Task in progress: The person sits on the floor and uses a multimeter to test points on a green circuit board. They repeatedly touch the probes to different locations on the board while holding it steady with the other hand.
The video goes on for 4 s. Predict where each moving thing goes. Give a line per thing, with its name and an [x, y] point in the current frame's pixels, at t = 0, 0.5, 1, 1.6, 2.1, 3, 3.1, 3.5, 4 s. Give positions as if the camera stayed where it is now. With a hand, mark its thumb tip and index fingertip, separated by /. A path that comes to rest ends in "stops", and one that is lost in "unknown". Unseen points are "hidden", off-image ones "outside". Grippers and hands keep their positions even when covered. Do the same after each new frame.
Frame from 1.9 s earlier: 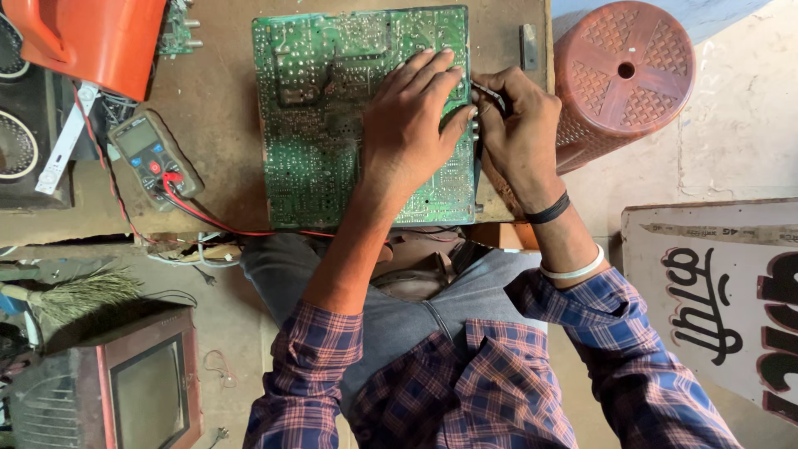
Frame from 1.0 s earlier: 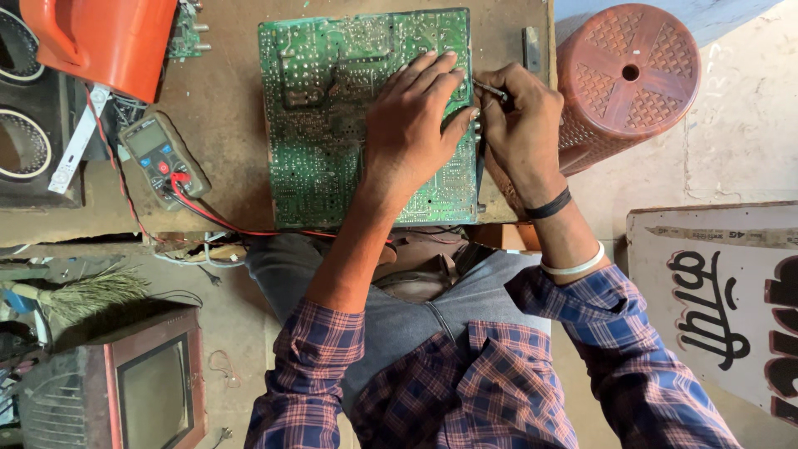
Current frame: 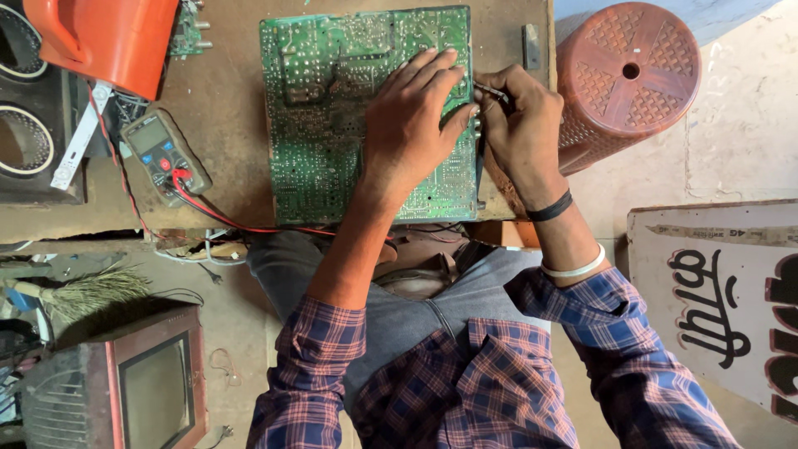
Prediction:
small silver metal tuner module: [494, 92] [524, 89] [510, 65] [488, 42] [478, 49] [481, 77] [510, 68] [506, 82] [498, 94]
left hand: [469, 110]/[455, 72] [468, 109]/[453, 72] [469, 110]/[454, 73] [469, 110]/[453, 72] [460, 113]/[449, 65] [435, 97]/[453, 68] [436, 96]/[452, 66] [441, 94]/[453, 63] [443, 96]/[457, 67]
right hand: [489, 94]/[485, 82] [513, 89]/[516, 82] [494, 68]/[504, 61] [476, 61]/[481, 27] [480, 64]/[472, 29] [476, 91]/[477, 55] [493, 74]/[504, 38] [494, 80]/[507, 63] [485, 91]/[488, 90]

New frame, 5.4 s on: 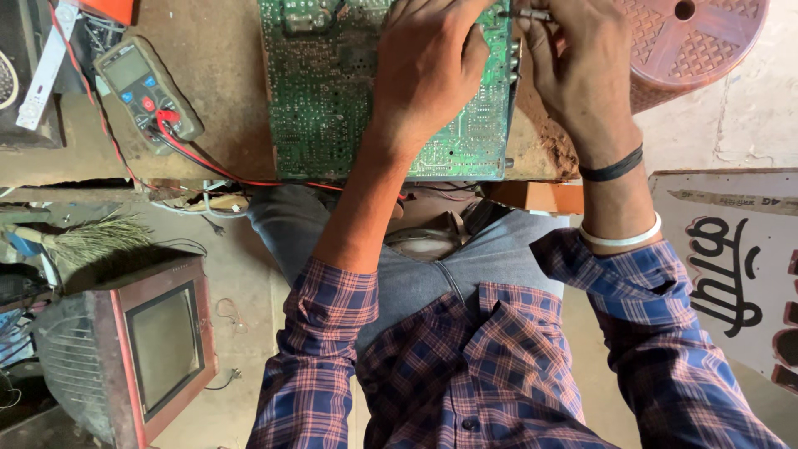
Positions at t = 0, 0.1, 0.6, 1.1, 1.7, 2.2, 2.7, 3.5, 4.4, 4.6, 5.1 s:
small silver metal tuner module: [532, 14] [531, 9] [523, 14] [519, 33] [519, 49] [521, 46] [518, 34] [532, 32] [533, 23] [536, 20] [531, 16]
left hand: [471, 28]/outside [470, 28]/outside [473, 31]/outside [472, 33]/outside [468, 24]/outside [466, 34]/outside [465, 32]/outside [471, 31]/outside [491, 45]/outside stops
right hand: [533, 19]/[534, 18] [535, 19]/[534, 12] [531, 22]/[531, 17] [533, 35]/[523, 24] [534, 46]/[522, 39] [533, 47]/[522, 35] [535, 32]/[519, 21] [523, 33]/[520, 14] [520, 21]/[528, 9] [522, 18]/[529, 11] [526, 22]/[522, 27]

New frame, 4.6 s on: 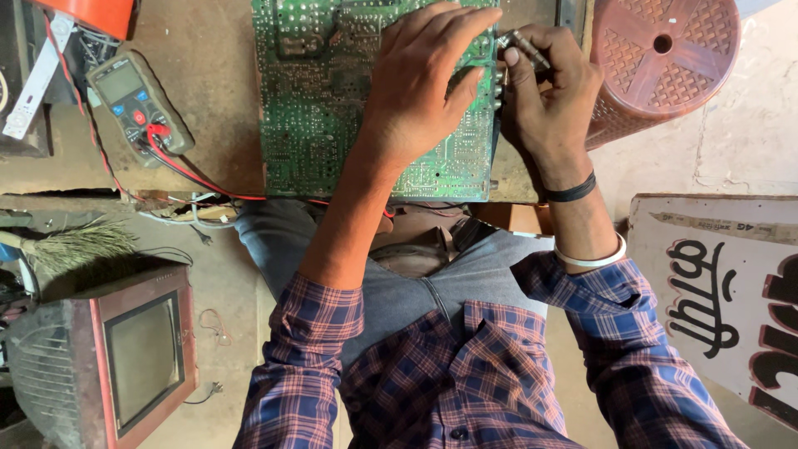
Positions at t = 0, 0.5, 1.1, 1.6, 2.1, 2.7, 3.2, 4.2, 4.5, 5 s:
small silver metal tuner module: [526, 49] [521, 45] [525, 42] [528, 39] [529, 41] [519, 51] [519, 32] [520, 46] [514, 43] [523, 39]
left hand: [482, 71]/[492, 12] [483, 71]/[489, 31] [483, 70]/[488, 28] [480, 70]/[486, 34] [482, 69]/[485, 37] [482, 70]/[485, 35] [477, 73]/[486, 23] stops
right hand: [512, 46]/[519, 40] [516, 51]/[513, 55] [521, 44]/[519, 46] [527, 44]/[525, 54] [521, 45]/[517, 46] [514, 53]/[511, 56] [523, 29]/[510, 59] [511, 48]/[518, 67] [512, 45]/[514, 63] [532, 59]/[527, 39]

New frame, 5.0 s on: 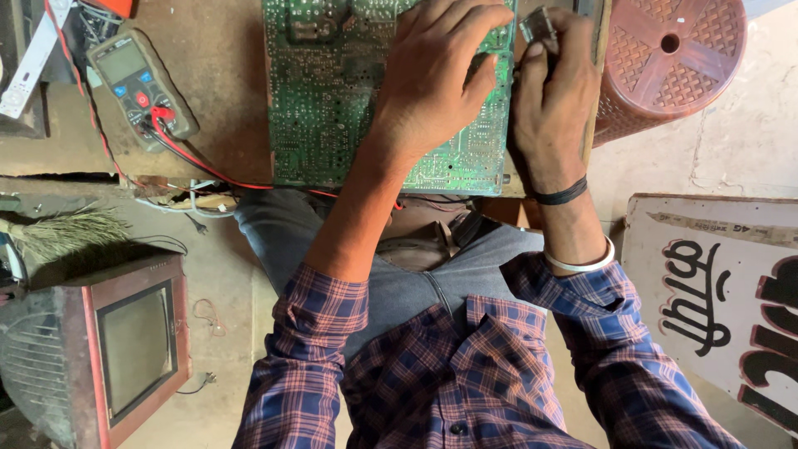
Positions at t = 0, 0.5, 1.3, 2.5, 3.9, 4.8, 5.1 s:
small silver metal tuner module: [539, 29] [539, 22] [553, 22] [540, 27] [560, 21] [543, 14] [543, 11]
left hand: [492, 57]/[504, 13] [499, 61]/[509, 24] [519, 64]/[514, 11] [511, 64]/outside [506, 66]/outside [504, 68]/outside [504, 65]/outside
right hand: [547, 50]/[542, 30] [534, 31]/[537, 27] [548, 29]/[556, 9] [537, 40]/[541, 18] [567, 32]/[555, 25] [534, 7]/[531, 29] [534, 6]/[525, 27]

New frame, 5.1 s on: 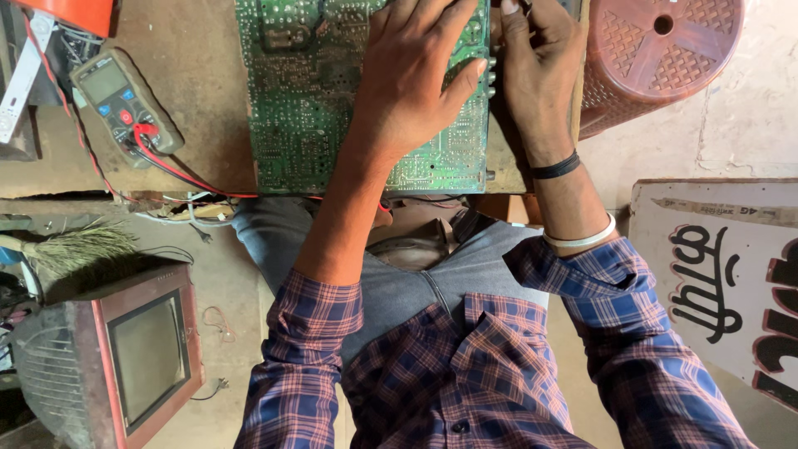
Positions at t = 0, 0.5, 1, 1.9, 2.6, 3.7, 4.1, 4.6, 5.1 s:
small silver metal tuner module: [519, 4] [513, 7] [502, 9] [510, 8] hidden [539, 24] [527, 23] [521, 24] [514, 24]
left hand: [482, 61]/outside [482, 62]/outside [481, 63]/outside [481, 65]/outside [483, 64]/outside [480, 58]/[478, 1] [483, 58]/outside [479, 61]/outside [473, 62]/outside
right hand: outside/[502, 21] [501, 4]/[500, 25] [491, 16]/[492, 25] outside/[506, 19] [506, 12]/[506, 20] [553, 23]/[550, 14] [531, 16]/[532, 10] [507, 19]/[519, 18] [507, 25]/[510, 19]

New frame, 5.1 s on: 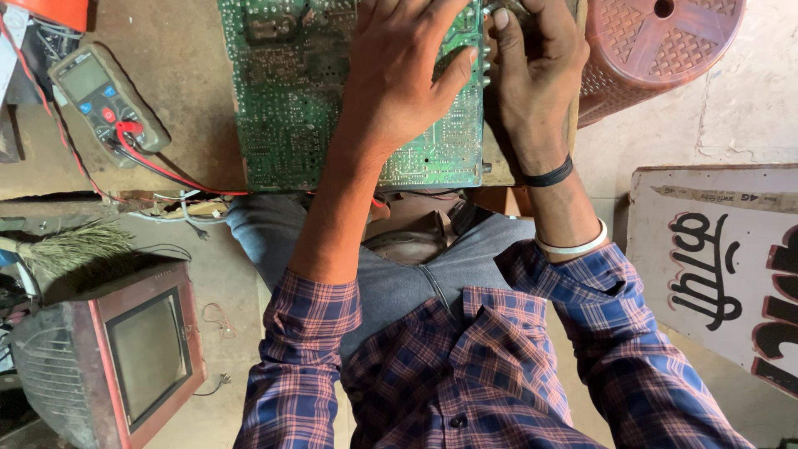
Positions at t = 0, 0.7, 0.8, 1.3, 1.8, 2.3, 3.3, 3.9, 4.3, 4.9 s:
small silver metal tuner module: [509, 9] [494, 14] [494, 16] [494, 21] [495, 18] [495, 14] outside [512, 14] stops
left hand: [466, 50]/outside [471, 49]/outside [471, 47]/outside [469, 46]/outside [471, 49]/outside [471, 49]/outside [470, 56]/outside [471, 52]/outside [470, 50]/outside [465, 58]/[460, 2]
right hand: [501, 10]/[505, 3] outside/[516, 27] outside/[518, 31] [506, 1]/[511, 20] [496, 20]/[495, 10] [492, 26]/[493, 5] outside [502, 20]/[507, 13] [506, 16]/outside [504, 22]/outside

